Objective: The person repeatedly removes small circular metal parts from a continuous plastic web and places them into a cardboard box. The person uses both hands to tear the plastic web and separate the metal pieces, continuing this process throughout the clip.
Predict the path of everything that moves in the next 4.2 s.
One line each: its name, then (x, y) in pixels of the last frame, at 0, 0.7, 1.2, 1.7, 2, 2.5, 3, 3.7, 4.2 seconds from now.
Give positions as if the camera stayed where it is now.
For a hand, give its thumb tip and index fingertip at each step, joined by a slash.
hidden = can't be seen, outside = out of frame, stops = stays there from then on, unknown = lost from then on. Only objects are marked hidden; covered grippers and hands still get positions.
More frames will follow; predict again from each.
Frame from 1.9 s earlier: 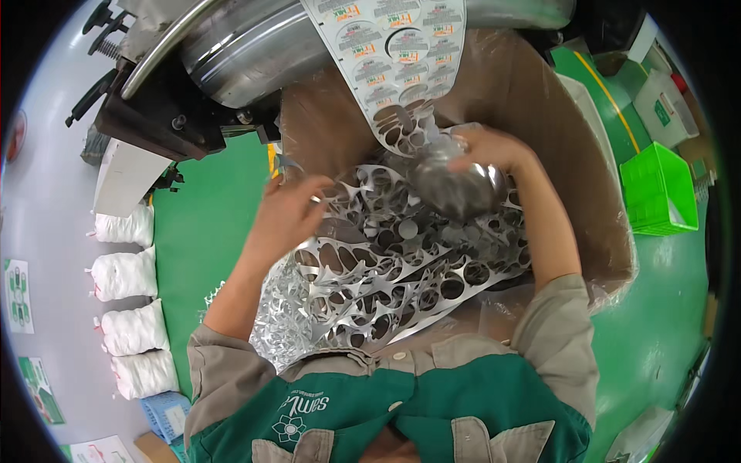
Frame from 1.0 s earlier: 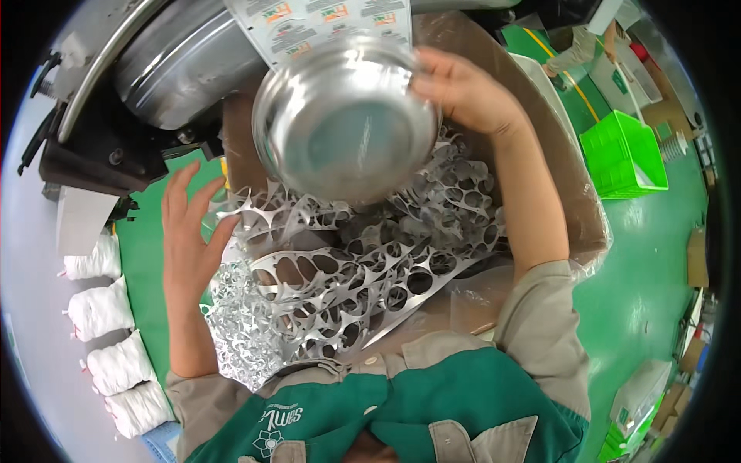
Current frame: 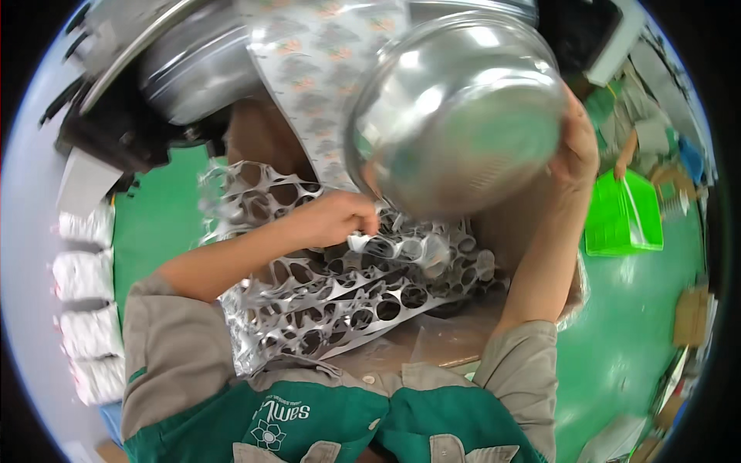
stainless steel bowl: (456, 113) (391, 95) (454, 250) (419, 220) (422, 179) (429, 231) (391, 237) (394, 249) (313, 165)
perforated silver foil web: (342, 266) (287, 266) (288, 263) (304, 264) (301, 273) (298, 273) (264, 288) (258, 285) (211, 320)
left hand: (358, 223)/(366, 232) (266, 206)/(275, 187) (250, 188)/(258, 169) (290, 233)/(299, 233) (274, 240)/(283, 241) (248, 235)/(256, 234) (171, 292)/(176, 300) (155, 240)/(159, 238) (94, 308)/(104, 317)
right hand: (573, 121)/(531, 71) (462, 69)/(450, 61) (445, 237)/(453, 217) (420, 201)/(441, 190) (424, 158)/(422, 142) (437, 217)/(446, 210) (392, 223)/(405, 207) (396, 232)/(404, 206) (394, 159)/(366, 145)

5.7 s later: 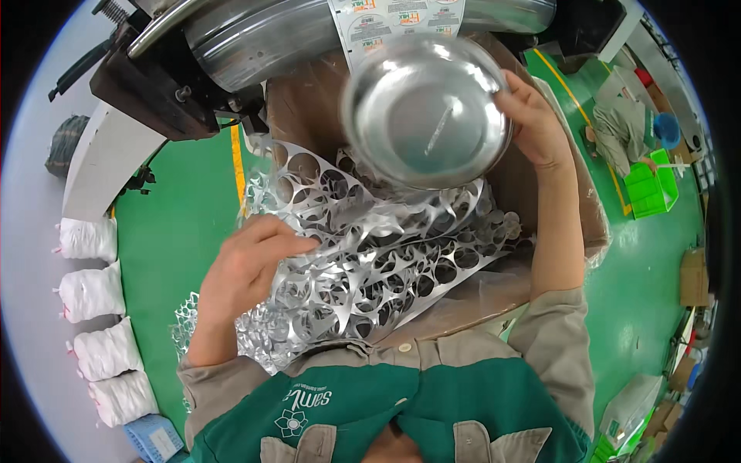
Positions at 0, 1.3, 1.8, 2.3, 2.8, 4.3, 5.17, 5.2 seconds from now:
stainless steel bowl: (426, 111) (454, 176) (468, 191) (422, 203) (444, 105) (458, 195) (430, 131) (433, 117)
perforated silver foil web: (359, 255) (372, 262) (360, 255) (328, 248) (319, 270) (368, 266) (353, 248) (353, 248)
left hand: (278, 257)/(307, 245) (345, 270)/(357, 240) (243, 252)/(268, 234) (174, 206)/(174, 171) (205, 295)/(221, 293) (351, 227)/(349, 165) (268, 188)/(274, 177) (262, 183)/(267, 172)
right hand: (493, 94)/(470, 84) (456, 172)/(459, 156) (462, 170)/(473, 156) (450, 175)/(447, 169) (518, 95)/(484, 77) (445, 189)/(450, 165) (467, 127)/(464, 112) (481, 103)/(471, 93)

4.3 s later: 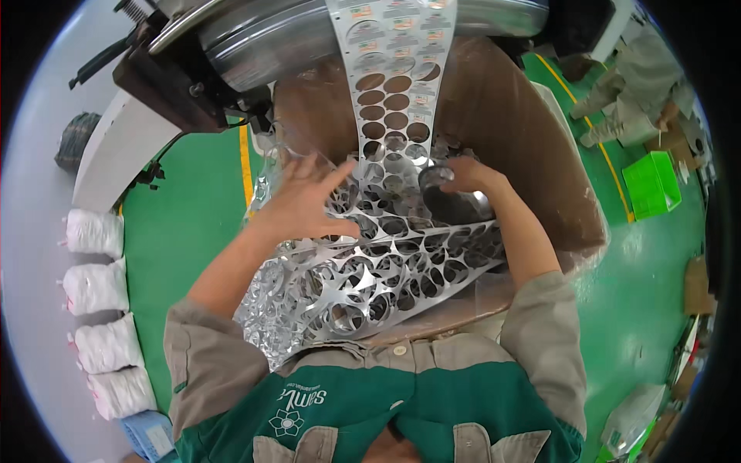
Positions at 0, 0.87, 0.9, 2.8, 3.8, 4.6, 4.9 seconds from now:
stainless steel bowl: (456, 197) (426, 133) (427, 119) (428, 213) (446, 171) (452, 222) (465, 209)
perforated silver foil web: (365, 260) (351, 243) (350, 244) (343, 254) (359, 241) (338, 242) (355, 234)
left hand: (349, 223)/(348, 164) (271, 185)/(277, 175) (266, 180)/(271, 171) (283, 305)/(318, 297) (299, 266)/(323, 255) (208, 233)/(211, 200) (254, 248)/(264, 215)
right hand: (444, 191)/(448, 168) (460, 129)/(458, 115) (472, 104)/(464, 95) (424, 185)/(439, 177) (439, 158)/(433, 148) (428, 191)/(418, 190) (467, 185)/(476, 182)

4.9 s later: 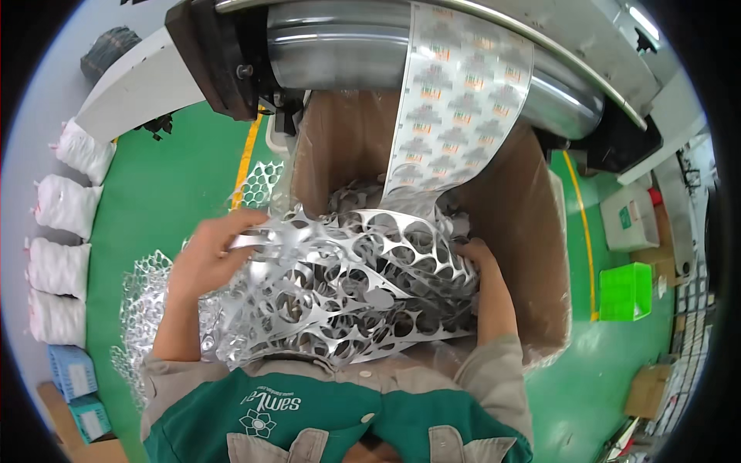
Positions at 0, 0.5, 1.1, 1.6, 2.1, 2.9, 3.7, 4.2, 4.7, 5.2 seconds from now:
stainless steel bowl: (446, 272) (431, 190) (452, 147) (447, 255) (429, 277) (449, 276) (412, 249) (427, 275) (387, 245) (399, 262)
perforated silver foil web: (347, 278) (352, 289) (336, 275) (342, 253) (336, 256) (307, 259) (281, 248) (293, 271) (291, 294) (348, 295)
left hand: (244, 254)/(264, 225) (289, 269)/(310, 253) (228, 177)/(243, 167) (228, 152)/(244, 143) (184, 164)/(198, 150) (107, 179)/(124, 155) (77, 183)/(104, 162) (100, 281)/(42, 226) (82, 400)/(105, 381) (294, 249)/(294, 175)
right hand: (456, 251)/(465, 250) (473, 202)/(467, 199) (537, 161)/(513, 142) (450, 230)/(454, 216) (435, 265)/(443, 259) (430, 277)/(433, 262) (445, 241)/(427, 221) (422, 282)/(425, 272) (398, 229)/(409, 210) (408, 243)/(414, 223)

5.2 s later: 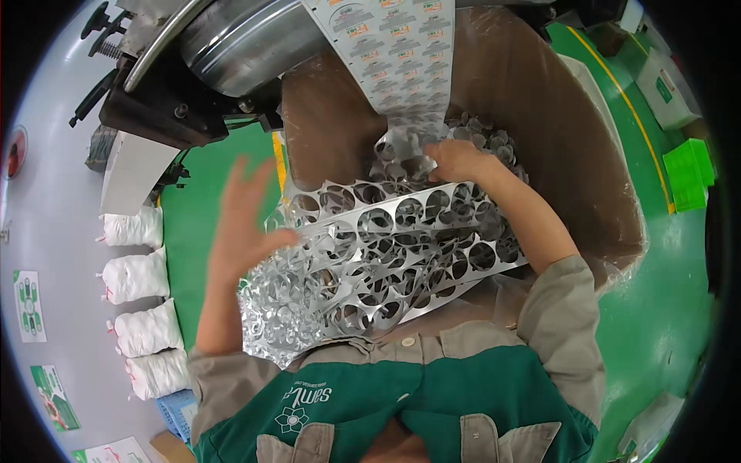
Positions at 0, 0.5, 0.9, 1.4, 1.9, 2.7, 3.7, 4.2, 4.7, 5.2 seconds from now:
stainless steel bowl: (434, 203) (416, 185) (441, 199) (470, 201) (355, 105) (449, 190) (435, 169) (408, 95) (470, 172) (420, 169)
perforated silver foil web: (370, 255) (366, 265) (381, 249) (373, 259) (352, 256) (327, 234) (346, 265) (364, 252) (375, 256) (354, 234)
left hand: (300, 231)/(271, 167) (316, 303)/(335, 294) (292, 252)/(305, 210) (322, 266)/(349, 226) (196, 263)/(199, 234) (98, 300)/(81, 267) (191, 291)/(176, 261) (363, 284)/(352, 218) (332, 262)/(361, 249) (259, 214)/(272, 181)
right hand: (434, 180)/(433, 157) (424, 161)/(428, 160) (436, 199)/(429, 174) (465, 171)/(477, 165) (457, 61)/(413, 68) (458, 178)/(462, 154) (431, 150)/(435, 130) (479, 75)/(451, 66) (462, 162)/(464, 144) (444, 138)/(441, 140)

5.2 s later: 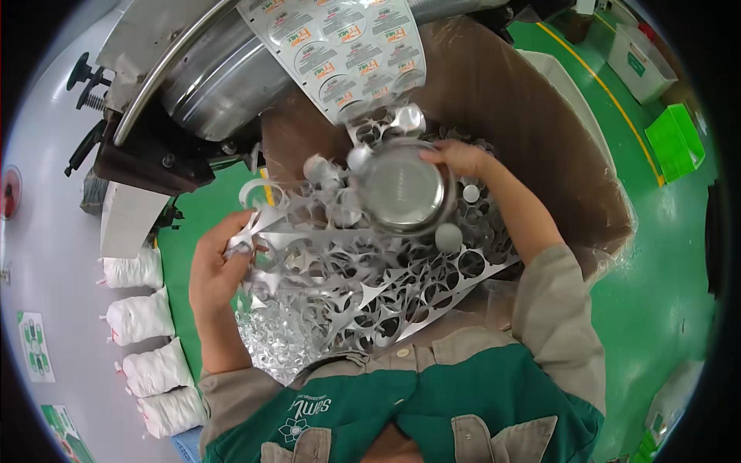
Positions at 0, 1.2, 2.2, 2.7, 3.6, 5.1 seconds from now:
stainless steel bowl: (403, 188) (487, 242) (456, 162) hidden hidden (475, 142)
perforated silver foil web: (342, 260) (312, 272) (315, 298) (273, 313) (397, 303) (413, 265)
left hand: (252, 249)/(260, 217) (358, 324)/(370, 314) (304, 315)/(328, 304) (208, 252)/(222, 236) (335, 338)/(350, 337) (401, 206)/(405, 194)
right hand: (422, 155)/(421, 156) (488, 239)/(484, 214) (476, 138)/(473, 137) (453, 200)/(459, 192) (435, 222)/(431, 210) (469, 135)/(474, 116)

